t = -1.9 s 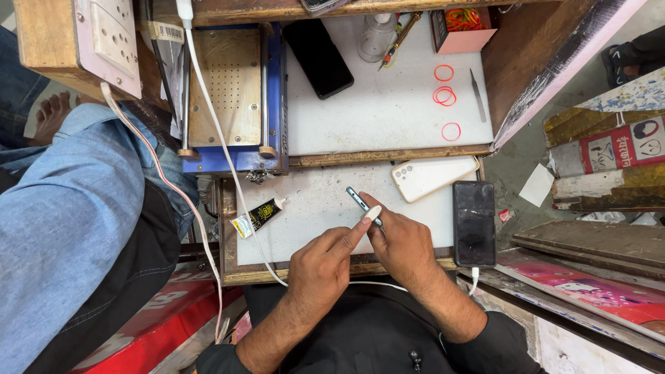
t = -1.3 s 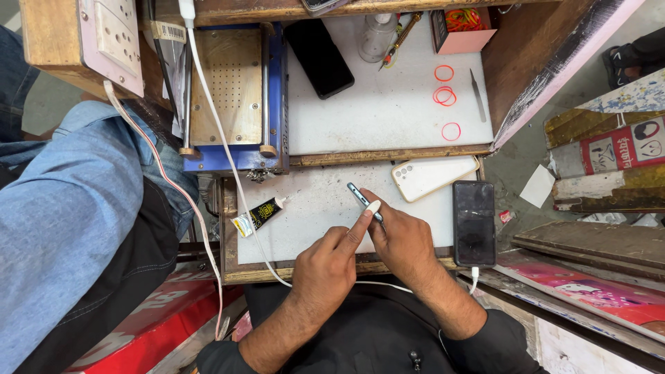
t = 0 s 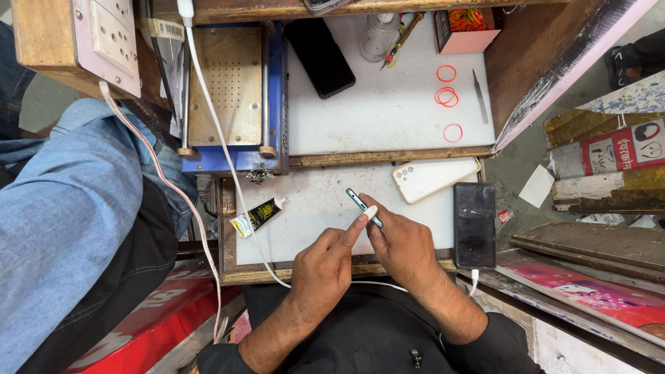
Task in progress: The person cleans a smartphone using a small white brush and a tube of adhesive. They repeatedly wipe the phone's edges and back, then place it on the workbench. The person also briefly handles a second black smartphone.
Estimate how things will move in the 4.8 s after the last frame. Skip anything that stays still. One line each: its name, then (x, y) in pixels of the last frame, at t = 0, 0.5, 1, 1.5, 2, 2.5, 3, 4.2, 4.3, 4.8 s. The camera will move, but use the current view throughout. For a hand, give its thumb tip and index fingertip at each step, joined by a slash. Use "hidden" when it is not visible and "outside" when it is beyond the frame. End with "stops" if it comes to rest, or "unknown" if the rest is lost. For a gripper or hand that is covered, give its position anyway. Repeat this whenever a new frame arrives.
light blue smartphone: (364, 207) (365, 207) (364, 214) (364, 216) (372, 225) (359, 205) (347, 211) (350, 207) stops
white toothbrush: (367, 215) (370, 216) (354, 217) (365, 223) (374, 236) (355, 217) (347, 220) (350, 216) (351, 215) (354, 212)
left hand: (346, 246)/(364, 214) (349, 249)/(369, 215) (344, 244)/(350, 211) (346, 250)/(361, 217) (362, 254)/(377, 225) (351, 232)/(369, 203) (343, 236)/(350, 209) stops
right hand: (370, 226)/(365, 192) (370, 224)/(365, 192) (366, 229)/(362, 198) (371, 234)/(364, 199) (379, 243)/(371, 208) (354, 209)/(342, 175) (340, 220)/(332, 181) (346, 215)/(335, 176) (349, 216)/(335, 177) (355, 216)/(337, 176)

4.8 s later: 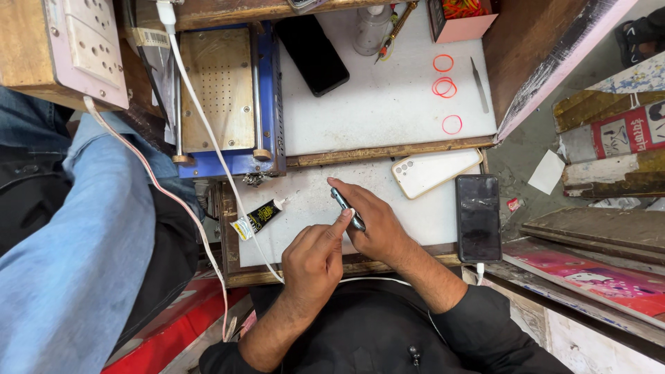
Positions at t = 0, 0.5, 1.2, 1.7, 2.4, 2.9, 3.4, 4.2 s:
light blue smartphone: (348, 209) (353, 206) (351, 207) (353, 207) (357, 207) (369, 232) (377, 239) (374, 228)
white toothbrush: (348, 215) (353, 212) (353, 214) (357, 213) (357, 218) (359, 249) (334, 239) (299, 226)
left hand: (336, 235)/(348, 211) (344, 236)/(357, 211) (342, 231)/(354, 204) (342, 232)/(359, 208) (343, 236)/(355, 213) (375, 262)/(364, 239) (322, 226)/(325, 203) (316, 316)/(324, 303)
right hand: (351, 217)/(330, 178) (348, 212)/(335, 174) (352, 218)/(334, 177) (348, 211)/(335, 175) (362, 216)/(341, 176) (341, 241)/(379, 204) (383, 249)/(394, 247) (371, 233)/(371, 219)

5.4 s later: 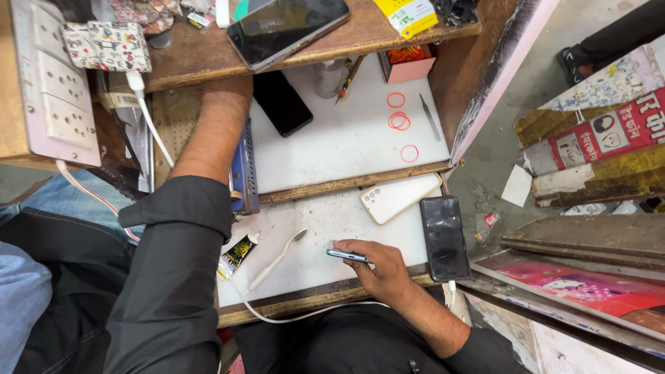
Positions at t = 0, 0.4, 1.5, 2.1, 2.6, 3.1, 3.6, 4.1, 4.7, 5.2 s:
light blue smartphone: (349, 256) (348, 254) (347, 261) (348, 261) (350, 260) (346, 264) (346, 263) (346, 263) (341, 267) (340, 267)
thin metal pick tool: hidden hidden (297, 291) (315, 268) (324, 263) hidden hidden hidden hidden hidden
left hand: (243, 56)/(240, 50) (283, 212)/(284, 209) (318, 287)/(321, 265) (326, 261)/(322, 253) (322, 269)/(331, 259) (325, 254)/(326, 247) (323, 252)/(325, 245) stops
right hand: (341, 256)/(337, 240) (343, 256)/(340, 241) (344, 264)/(344, 252) (342, 263)/(344, 252) (346, 261)/(341, 250) (342, 266)/(340, 254) (344, 264)/(340, 252) (342, 265)/(339, 253) (343, 265)/(333, 259) (343, 264)/(335, 259)

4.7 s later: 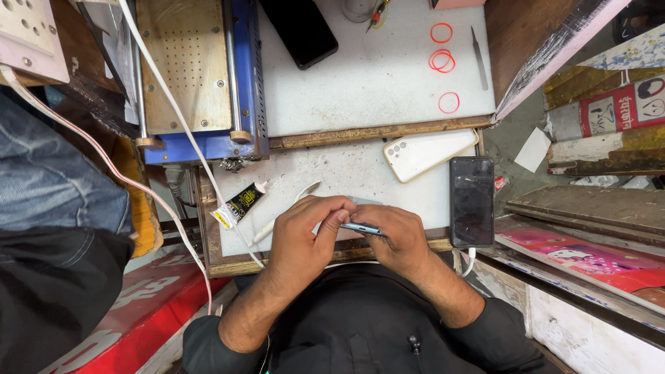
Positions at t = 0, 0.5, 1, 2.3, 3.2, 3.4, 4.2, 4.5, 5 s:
left hand: (343, 211)/(348, 202) (340, 210)/(346, 202) (343, 214)/(346, 208) (338, 214)/(339, 204) (339, 218)/(341, 210) (333, 233)/(344, 226) (339, 229)/(337, 223) (339, 225)/(339, 217) (336, 222)/(338, 213)

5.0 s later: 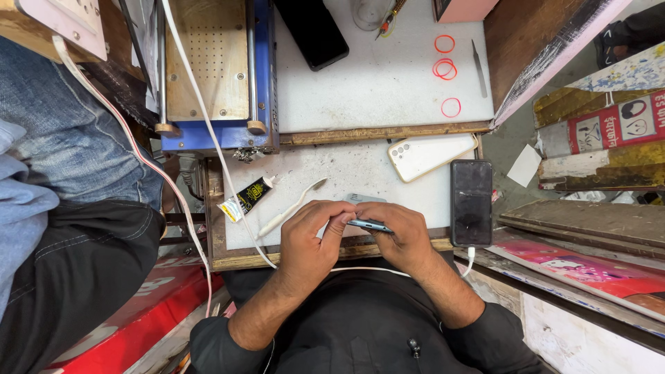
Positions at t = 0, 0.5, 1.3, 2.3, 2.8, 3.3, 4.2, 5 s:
light blue smartphone: (369, 222) (370, 221) (365, 224) (362, 227) (368, 223) (374, 221) (380, 215) (383, 219)
left hand: (348, 213)/(350, 204) (350, 217)/(351, 209) (345, 212)/(348, 204) (343, 215)/(348, 208) (344, 223)/(346, 216) (354, 212)/(357, 205) (358, 214)/(359, 208) (363, 217)/(362, 210)
right hand: (363, 213)/(353, 207) (367, 218)/(352, 204) (363, 220)/(345, 207) (362, 224)/(347, 215) (367, 219)/(347, 206) (373, 220)/(354, 205) (376, 213)/(361, 199) (381, 215)/(360, 201)

